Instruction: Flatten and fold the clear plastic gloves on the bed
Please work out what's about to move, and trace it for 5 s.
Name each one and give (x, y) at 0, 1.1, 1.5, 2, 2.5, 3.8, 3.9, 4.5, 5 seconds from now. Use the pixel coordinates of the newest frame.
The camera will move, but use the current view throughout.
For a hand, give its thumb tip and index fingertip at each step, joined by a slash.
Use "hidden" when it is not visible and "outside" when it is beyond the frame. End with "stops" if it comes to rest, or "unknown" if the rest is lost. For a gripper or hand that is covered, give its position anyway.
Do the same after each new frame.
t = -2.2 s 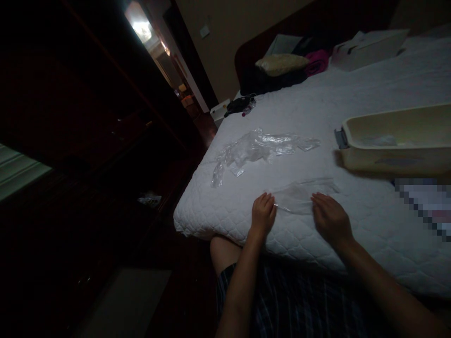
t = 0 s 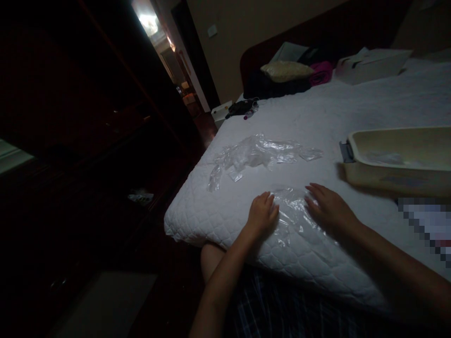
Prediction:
clear plastic glove: (300, 223) (306, 227) (310, 231) (312, 229) (310, 231) (311, 228) (310, 226) (313, 220) (310, 210)
left hand: (277, 207)/(274, 196) (281, 217)/(280, 204) (281, 220)/(279, 206) (280, 220)/(280, 207) (281, 219)/(275, 200) (281, 220)/(283, 208) (282, 221)/(283, 208) (282, 224)/(282, 209) (282, 225)/(281, 209)
right hand: (307, 201)/(305, 189) (300, 213)/(297, 203) (313, 193)/(312, 191) (301, 191)/(307, 188) (306, 191)/(305, 182) (310, 192)/(306, 180) (310, 193)/(305, 181) (302, 205)/(296, 191) (317, 201)/(314, 186)

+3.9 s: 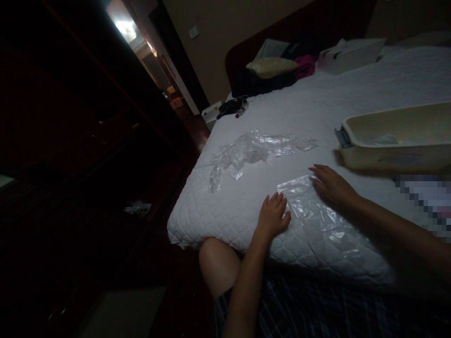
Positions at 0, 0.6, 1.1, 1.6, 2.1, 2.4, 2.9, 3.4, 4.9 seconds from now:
clear plastic glove: (318, 214) (319, 208) (315, 199) (321, 202) (320, 203) (319, 203) (317, 200) stops
left hand: (290, 213)/(288, 200) (290, 216)/(288, 201) (290, 217)/(287, 201) (286, 216)/(283, 207) (279, 217)/(287, 210) (280, 214)/(284, 208) (281, 211)/(283, 209) (284, 208)/(282, 202) (290, 215)/(293, 211)
right hand: (313, 182)/(307, 170) (307, 194)/(298, 181) (320, 189)/(315, 175) (300, 224)/(288, 214) (299, 226)/(287, 222) (296, 226)/(290, 224) (295, 209)/(294, 207) (297, 200)/(298, 200) (308, 215)/(302, 206)

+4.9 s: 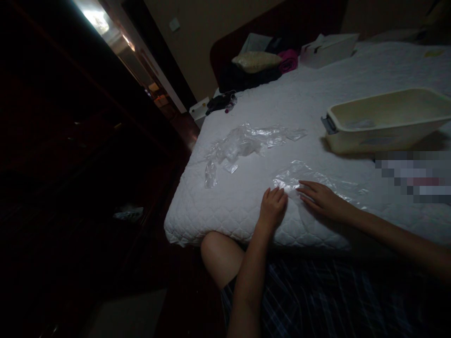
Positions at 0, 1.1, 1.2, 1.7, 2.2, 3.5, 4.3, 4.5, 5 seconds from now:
left hand: (285, 201)/(288, 197) (290, 205)/(292, 201) (290, 205)/(292, 200) (291, 206)/(292, 202) (291, 205)/(292, 203) (292, 206)/(292, 205) (292, 206)/(292, 206) (293, 206)/(294, 201) (297, 209)/(297, 206)
right hand: (302, 199)/(296, 191) (314, 211)/(302, 207) (313, 211)/(302, 207) (310, 215)/(299, 209) (313, 206)/(307, 204) (317, 195)/(312, 189) (312, 195)/(307, 193) (311, 196)/(305, 194) (314, 195)/(309, 192)

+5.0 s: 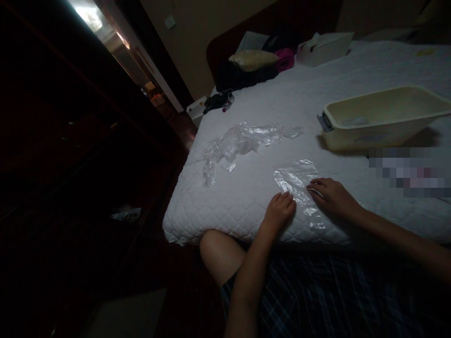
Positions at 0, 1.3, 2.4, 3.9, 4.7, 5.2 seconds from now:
left hand: (294, 206)/(294, 203) (297, 209)/(298, 206) (297, 209)/(298, 206) (294, 204)/(295, 201) (305, 212)/(307, 206) (306, 214)/(307, 208)
right hand: (311, 192)/(306, 189) (321, 211)/(306, 208) (308, 195)/(314, 201) (327, 202)/(320, 198) (326, 208)/(318, 203) (316, 202)/(315, 199)

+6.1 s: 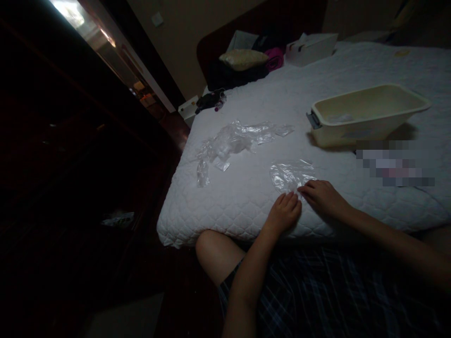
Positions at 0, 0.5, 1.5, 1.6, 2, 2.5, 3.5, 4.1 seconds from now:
right hand: (303, 193)/(298, 192) (313, 186)/(307, 184) (317, 188)/(311, 187) (316, 189)/(311, 189) (312, 186)/(309, 185) (306, 185)/(307, 182) (304, 195)/(296, 191) (308, 193)/(300, 188)

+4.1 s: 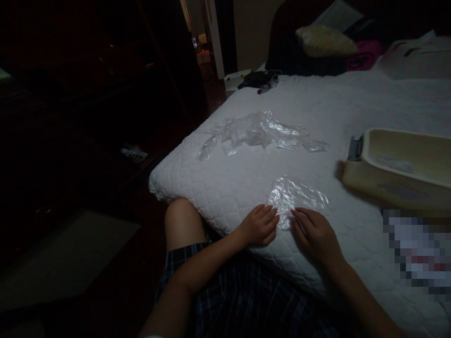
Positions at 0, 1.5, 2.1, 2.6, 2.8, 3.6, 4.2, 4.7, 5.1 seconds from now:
clear plastic glove: (295, 200) (293, 205) (292, 207) (292, 209) (292, 210) (290, 208) (286, 208) stops
left hand: (275, 231)/(279, 218) (269, 186)/(268, 185) (271, 188)/(270, 185) (270, 188)/(270, 187) (267, 188)/(270, 186) (264, 185)/(270, 183) (268, 186)/(270, 184) (259, 182)/(260, 182) (265, 193)/(261, 198)
right hand: (293, 222)/(289, 212) (316, 197)/(320, 198) (315, 199)/(318, 196) (316, 200)/(317, 199) (319, 201)/(320, 200) (321, 206)/(315, 205) (307, 209)/(304, 206) (323, 206)/(321, 206) (311, 207)/(312, 208)

